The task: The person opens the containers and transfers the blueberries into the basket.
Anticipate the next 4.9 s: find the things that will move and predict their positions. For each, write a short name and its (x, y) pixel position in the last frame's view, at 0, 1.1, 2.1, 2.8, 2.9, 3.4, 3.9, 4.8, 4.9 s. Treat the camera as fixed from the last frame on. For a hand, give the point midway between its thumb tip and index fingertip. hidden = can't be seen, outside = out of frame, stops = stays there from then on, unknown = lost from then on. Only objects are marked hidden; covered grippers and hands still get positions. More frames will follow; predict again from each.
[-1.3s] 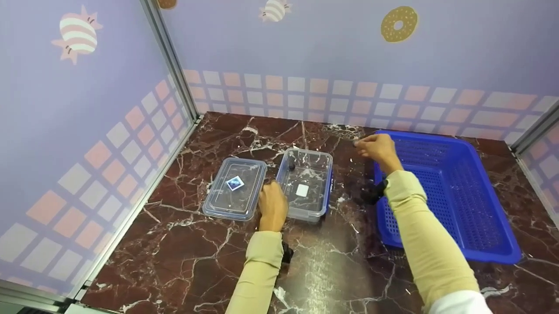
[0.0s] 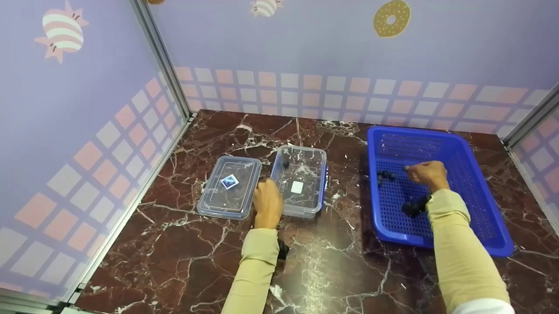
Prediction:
dark blueberry: (406, 170) (401, 181) stops
dark blueberry: (286, 160) (286, 160) (286, 160) (286, 160) (286, 160) (281, 169) (289, 160) (315, 145) (321, 144)
right hand: (404, 165) (399, 153) (291, 158) (283, 164) (283, 164) (278, 165) (286, 156) (314, 142) (320, 142)

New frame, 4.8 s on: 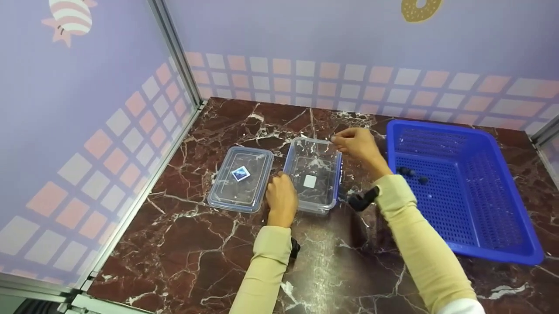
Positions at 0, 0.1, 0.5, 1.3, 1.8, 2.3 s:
dark blueberry: (333, 140) (340, 138) (371, 139) (406, 167) (412, 186) (409, 188)
right hand: (331, 136) (337, 135) (368, 135) (402, 163) (407, 182) (410, 181)

